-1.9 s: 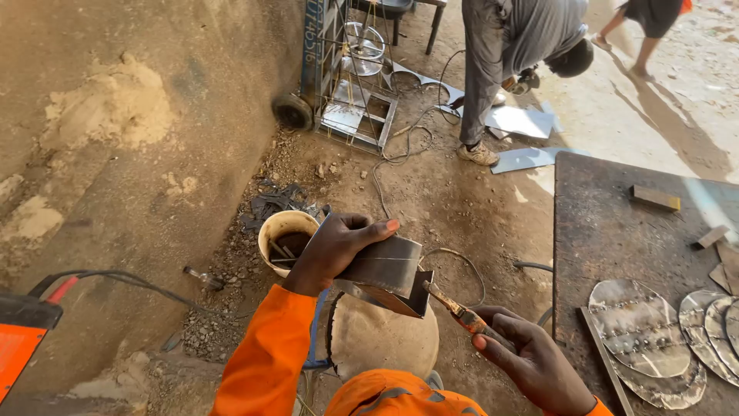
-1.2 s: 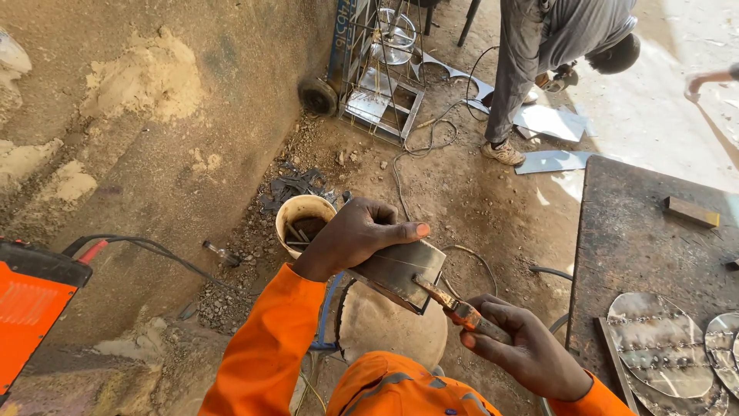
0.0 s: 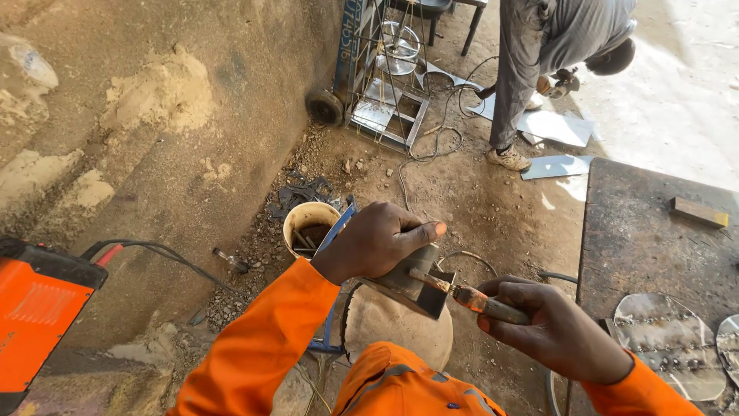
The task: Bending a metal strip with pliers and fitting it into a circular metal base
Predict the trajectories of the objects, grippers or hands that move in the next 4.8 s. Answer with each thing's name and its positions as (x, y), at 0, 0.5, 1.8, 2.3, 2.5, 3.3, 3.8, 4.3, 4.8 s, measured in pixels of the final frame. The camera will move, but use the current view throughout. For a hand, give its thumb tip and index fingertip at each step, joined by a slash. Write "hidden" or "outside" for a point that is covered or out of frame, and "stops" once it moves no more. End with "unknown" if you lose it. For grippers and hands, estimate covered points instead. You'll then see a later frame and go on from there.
curved metal strip with crossbar: (410, 281) (422, 283) (438, 287) (447, 293) (447, 295) (451, 297) (444, 288) (444, 273) (436, 278)
orange-handled pliers: (466, 298) (473, 305) (487, 306) (507, 303) (506, 304) (503, 312) (494, 305) (488, 311) (486, 315)
left hand: (444, 230)/(390, 239) (452, 229)/(397, 248) (471, 244)/(409, 249) (483, 247)/(451, 276) (484, 249)/(424, 253) (488, 261)/(433, 265) (480, 254)/(438, 266) (478, 242)/(420, 241) (472, 239)/(422, 247)
right hand: (477, 323)/(467, 309) (484, 332)/(471, 316) (499, 331)/(484, 317) (515, 328)/(510, 323) (511, 328)/(503, 320) (513, 341)/(479, 315) (523, 343)/(480, 319) (499, 336)/(472, 286) (488, 338)/(464, 291)

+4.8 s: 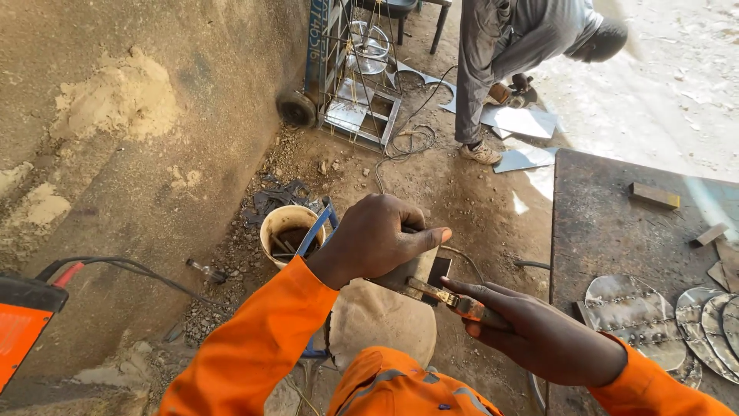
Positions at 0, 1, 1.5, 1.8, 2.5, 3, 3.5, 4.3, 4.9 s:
curved metal strip with crossbar: (413, 273) (427, 277) (442, 263) (442, 260) (444, 259) (442, 262) (437, 256) (405, 245) (441, 257)
orange-handled pliers: (464, 306) (458, 316) (463, 306) (464, 303) (463, 302) (461, 299) (457, 299) (522, 240) (515, 232)
left hand: (447, 233)/(398, 244) (459, 245)/(407, 252) (462, 256)/(430, 245) (461, 253)/(428, 242) (461, 253)/(428, 242) (456, 252)/(425, 244) (457, 247)/(423, 240) (366, 174)/(368, 204) (399, 181)/(400, 206)
right hand: (468, 329)/(442, 284) (453, 341)/(462, 335) (467, 326)/(461, 321) (471, 322)/(451, 308) (466, 318)/(455, 306) (464, 315)/(451, 300) (463, 319)/(447, 297) (514, 255)/(499, 253) (496, 242)/(486, 224)

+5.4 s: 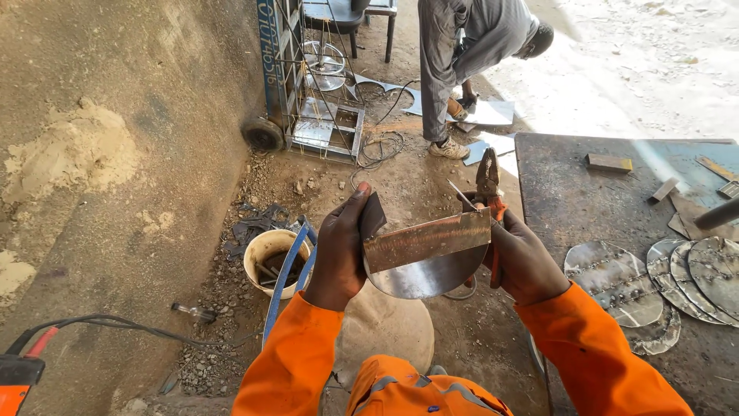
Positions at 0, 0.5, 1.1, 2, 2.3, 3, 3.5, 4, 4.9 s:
curved metal strip with crossbar: (425, 247) (420, 246) (419, 251) (427, 261) (406, 263) (390, 240) (380, 249) (396, 261) (399, 276)
orange-handled pliers: (491, 201) (490, 203) (492, 205) (498, 223) (482, 296) (484, 272) (457, 255) (454, 263) (462, 273)
left hand: (368, 187)/(371, 211) (370, 188)/(370, 213) (371, 188)/(374, 213) (380, 221)/(411, 238) (365, 232)/(380, 236) (373, 198)/(352, 224) (369, 201)/(338, 229) (396, 213)/(358, 234) (420, 253)/(371, 262)
right hand: (476, 213)/(466, 199) (473, 211)/(464, 203) (473, 215)/(465, 208) (481, 231)/(469, 217) (476, 295)/(466, 288) (491, 298)/(475, 245) (469, 272)/(446, 227) (448, 297)/(446, 267) (447, 285)/(445, 281)

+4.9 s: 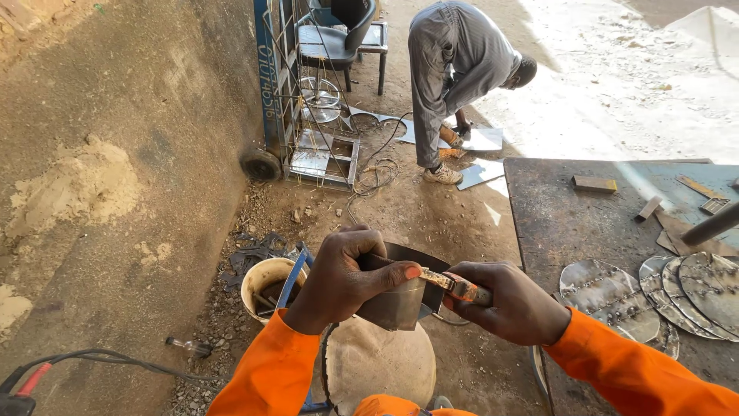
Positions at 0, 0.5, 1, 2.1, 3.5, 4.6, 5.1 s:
curved metal strip with crossbar: (398, 291) (399, 291) (397, 296) (395, 278) (424, 286) (381, 283) (367, 262)
orange-handled pliers: (460, 289) (457, 288) (454, 286) (496, 246) (483, 244) (492, 295) (447, 323)
left hand: (418, 268)/(372, 279) (415, 274)/(382, 278) (411, 272)/(379, 280) (351, 214)/(360, 238) (374, 235)/(382, 258) (339, 254)/(327, 294) (370, 286)/(344, 314)
right hand: (446, 301)/(443, 297) (448, 304)/(438, 294) (445, 302)/(437, 293) (490, 256)/(478, 253) (472, 249)/(462, 257) (482, 307)/(468, 296) (453, 322)/(421, 329)

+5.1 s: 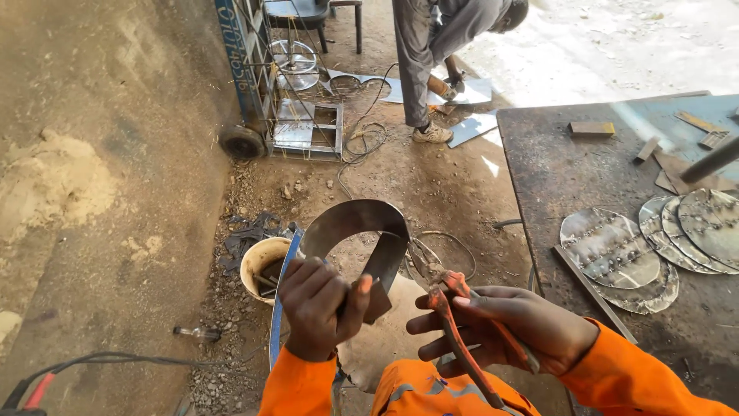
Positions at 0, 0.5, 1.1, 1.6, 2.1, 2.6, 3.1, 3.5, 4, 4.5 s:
curved metal strip with crossbar: (360, 248) (362, 256) (359, 250) (362, 245) (368, 250) (376, 253) (377, 256) (362, 256) (369, 249) (364, 254)
orange-handled pliers: (453, 300) (444, 298) (445, 288) (444, 288) (457, 286) (456, 287) (453, 280) (450, 297) (444, 295) (443, 296)
left hand: (367, 275)/(342, 306) (389, 310)/(347, 335) (392, 299)/(348, 331) (394, 296)/(352, 329) (405, 307)/(363, 333) (416, 317)/(370, 341) (410, 297)/(373, 336) (386, 304)/(355, 333) (393, 290)/(368, 327) (364, 274)/(355, 313)
right hand: (459, 300)/(425, 308) (448, 306)/(425, 300) (448, 292)/(426, 291) (448, 294)/(416, 291) (463, 294)/(420, 285) (464, 292)/(427, 284) (458, 283)/(438, 289) (454, 295)/(432, 305) (444, 300)/(431, 299) (442, 296)/(419, 298)

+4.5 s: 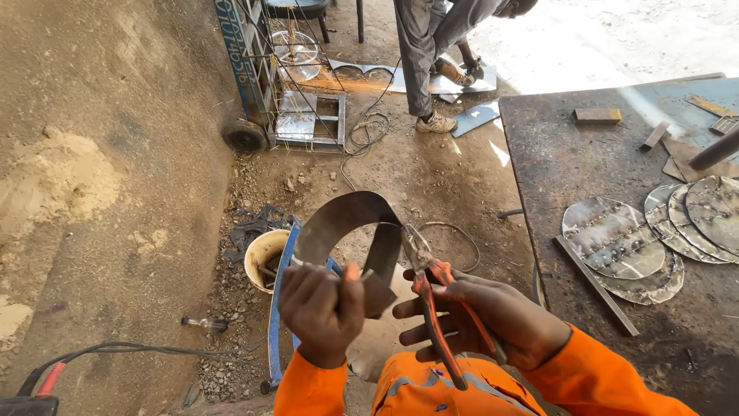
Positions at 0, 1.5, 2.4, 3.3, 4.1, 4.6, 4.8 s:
curved metal strip with crossbar: (353, 245) (428, 290) (449, 271) (479, 218) (438, 215) (478, 259) (464, 281)
orange-handled pliers: (435, 287) (474, 318) (506, 269) (572, 218) (611, 194) (621, 210) (621, 210)
left hand: (352, 266)/(344, 305) (355, 235)/(357, 256) (385, 256)/(404, 247) (465, 236)/(436, 219) (421, 238)/(390, 214) (402, 261)/(412, 230) (371, 240)/(409, 260)
right hand: (434, 287)/(412, 289) (480, 273)/(446, 257) (502, 259)/(471, 269) (551, 224)/(554, 228) (609, 213)/(628, 204) (499, 180)/(494, 222) (478, 192)/(487, 232)

